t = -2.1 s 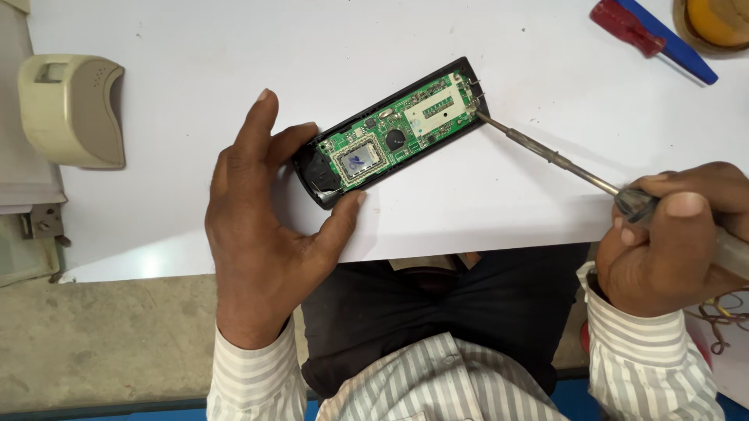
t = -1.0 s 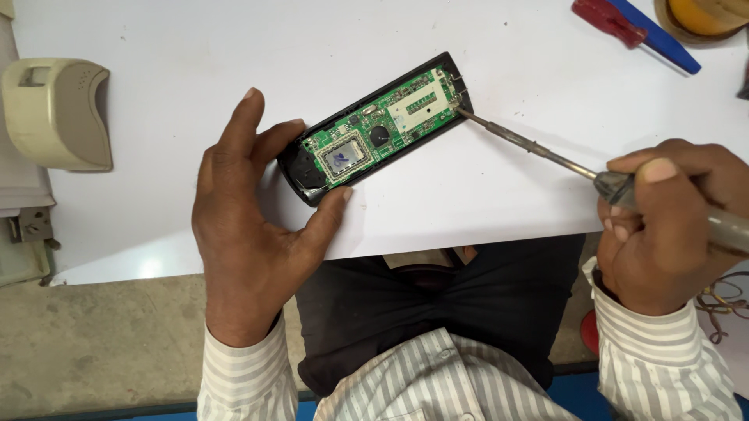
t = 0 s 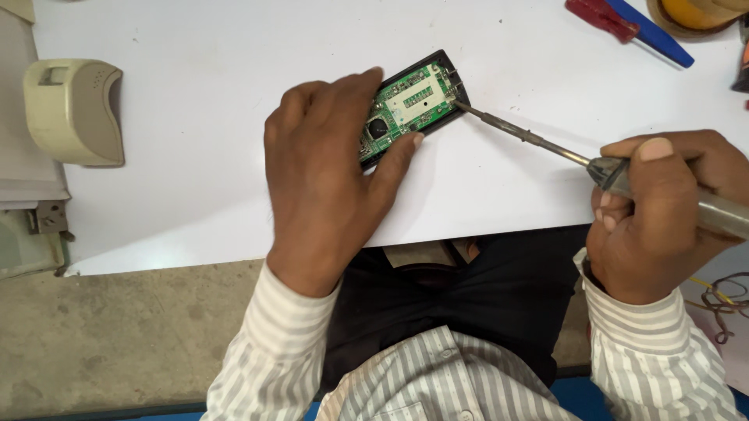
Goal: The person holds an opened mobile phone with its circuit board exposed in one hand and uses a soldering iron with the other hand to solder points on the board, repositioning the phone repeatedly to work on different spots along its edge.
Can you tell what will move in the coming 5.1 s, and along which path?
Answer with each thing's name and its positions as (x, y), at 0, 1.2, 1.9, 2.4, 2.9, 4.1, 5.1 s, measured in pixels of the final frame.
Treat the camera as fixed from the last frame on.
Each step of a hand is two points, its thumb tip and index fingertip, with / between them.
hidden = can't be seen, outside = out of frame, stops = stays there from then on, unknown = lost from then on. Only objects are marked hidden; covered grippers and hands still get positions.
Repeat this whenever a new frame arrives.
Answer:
opened black phone with green circuit board: (376, 126) (376, 120) (376, 121) (373, 127) (374, 124) (375, 139) (359, 190)
soldering iron with grey handle: (606, 173) (573, 181) (567, 185) (604, 137) (557, 199) (591, 180) hidden
left hand: (410, 137)/(373, 72) (413, 131)/(381, 78) (412, 132)/(382, 80) (411, 136)/(378, 84) (412, 136)/(377, 87) (412, 150)/(381, 95) (373, 185)/(345, 182)
right hand: (654, 145)/(623, 171) (606, 152)/(588, 175) (600, 165)/(587, 183) (642, 107)/(616, 142) (580, 178)/(578, 182) (627, 157)/(606, 173) (597, 170)/(592, 213)

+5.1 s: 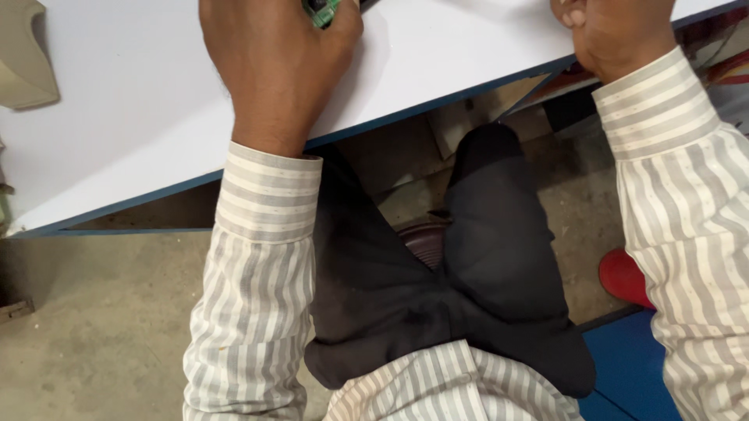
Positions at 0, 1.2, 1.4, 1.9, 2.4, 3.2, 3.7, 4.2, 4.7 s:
opened black phone with green circuit board: (331, 6) outside outside outside outside outside outside outside outside
right hand: outside/(584, 14) outside outside outside outside outside outside outside outside

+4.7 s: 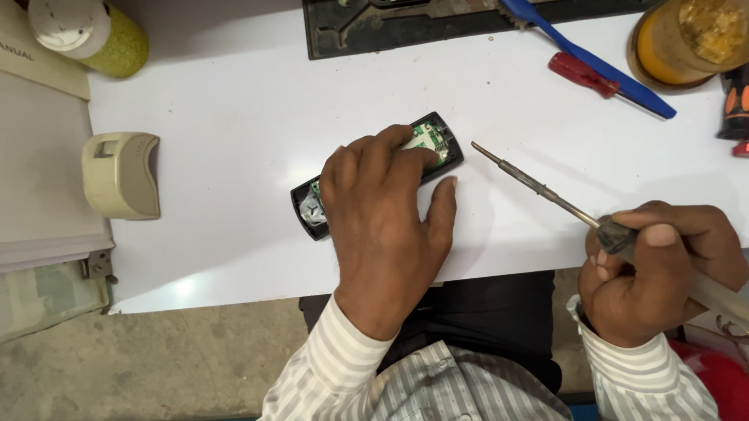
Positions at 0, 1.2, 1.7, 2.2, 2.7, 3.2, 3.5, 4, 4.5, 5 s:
opened black phone with green circuit board: (379, 177) (380, 177) (378, 178) (378, 180) (379, 181) (384, 191) (378, 197) (384, 195) stops
soldering iron with grey handle: (613, 234) (610, 240) (601, 235) (603, 220) (618, 206) (642, 218) (603, 257) (586, 267) (592, 269) (594, 270)
left hand: (443, 183)/(427, 157) (447, 181)/(435, 163) (447, 183)/(440, 169) (443, 186)/(437, 173) (445, 191)/(434, 170) (407, 208)/(388, 151) (387, 194)/(399, 160) (391, 184)/(410, 169) (394, 180)/(410, 186) (398, 179)/(411, 189)
right hand: (657, 215)/(630, 231) (619, 225)/(632, 221) (647, 213)/(616, 232) (628, 214)/(613, 215) (663, 188)/(617, 224) (679, 215)/(642, 231) (601, 224)/(605, 218) (592, 274)/(608, 253) stops

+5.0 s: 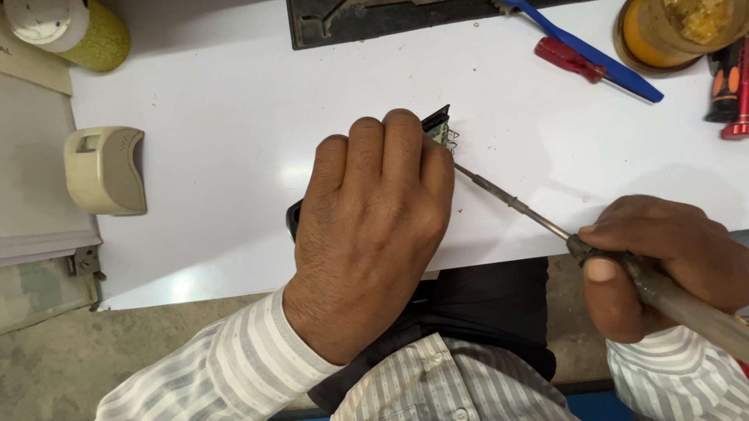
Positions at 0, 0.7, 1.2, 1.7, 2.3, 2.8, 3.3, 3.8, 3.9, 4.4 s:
opened black phone with green circuit board: (373, 175) (379, 188) (409, 193) (404, 201) (401, 200) (399, 200) (399, 199) (399, 206) (387, 209) (361, 196)
soldering iron with grey handle: (582, 248) (646, 187) (629, 182) (614, 177) (607, 172) (609, 172) (606, 172) (639, 159) (656, 162) (610, 210)
left hand: (383, 160)/(397, 170) (412, 193)/(372, 127) (450, 191)/(397, 157) (447, 192)/(413, 173) (445, 191)/(410, 174) (445, 192)/(411, 171) (445, 192)/(411, 168) (437, 202)/(405, 172) (417, 212)/(385, 167) (381, 210)/(367, 131)
right hand: (581, 248)/(597, 229) (693, 172)/(643, 189) (711, 166)/(616, 191) (712, 177)/(597, 199) (704, 170)/(587, 194) (704, 167)/(588, 191) (703, 161)/(586, 191) (715, 159)/(624, 177) (717, 164)/(643, 173) (629, 199)/(629, 197)

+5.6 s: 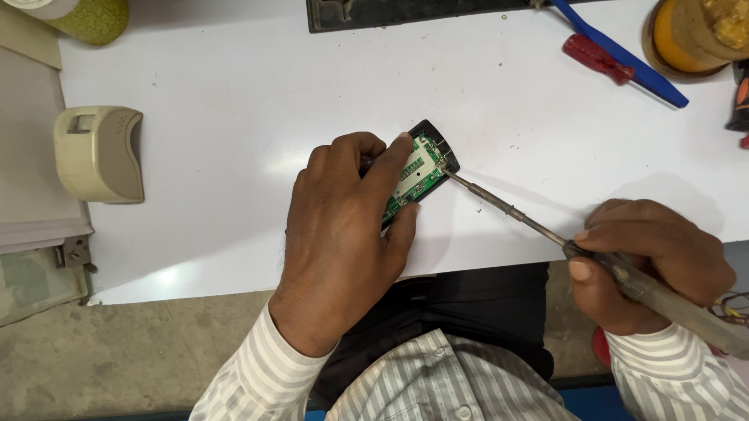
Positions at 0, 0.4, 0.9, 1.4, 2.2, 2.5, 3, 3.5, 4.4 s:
soldering iron with grey handle: (577, 253) (579, 255) (575, 252) (574, 251) (578, 253) (578, 252) (711, 308) (685, 299) (589, 249)
left hand: (406, 211)/(401, 139) (407, 211)/(403, 140) (406, 211)/(402, 140) (405, 211)/(403, 139) (405, 211)/(401, 140) (405, 211)/(401, 140) (399, 228)/(358, 140) (406, 231)/(359, 158) (403, 216)/(380, 153)
right hand: (567, 250)/(593, 229) (568, 249)/(592, 230) (567, 250)/(590, 228) (567, 248)/(591, 228) (568, 248)/(592, 232) (569, 245)/(593, 230) (732, 290)/(687, 287) (738, 297)/(690, 298) (582, 243)/(598, 223)

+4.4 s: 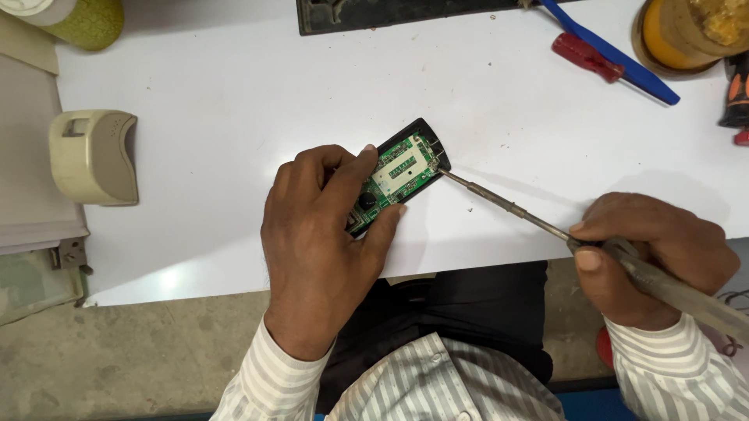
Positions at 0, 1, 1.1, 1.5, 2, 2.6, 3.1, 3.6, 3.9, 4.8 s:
soldering iron with grey handle: (582, 246) (571, 243) (572, 243) (573, 245) (572, 243) (573, 242) (575, 241) (575, 243) (574, 241) (610, 232)
right hand: (575, 240)/(591, 220) (561, 235)/(580, 217) (563, 235)/(581, 217) (564, 235)/(582, 216) (560, 236)/(582, 217) (561, 234)/(585, 217) (564, 236)/(586, 217) (564, 236)/(585, 217) (564, 236)/(585, 216) (618, 227)/(630, 216)

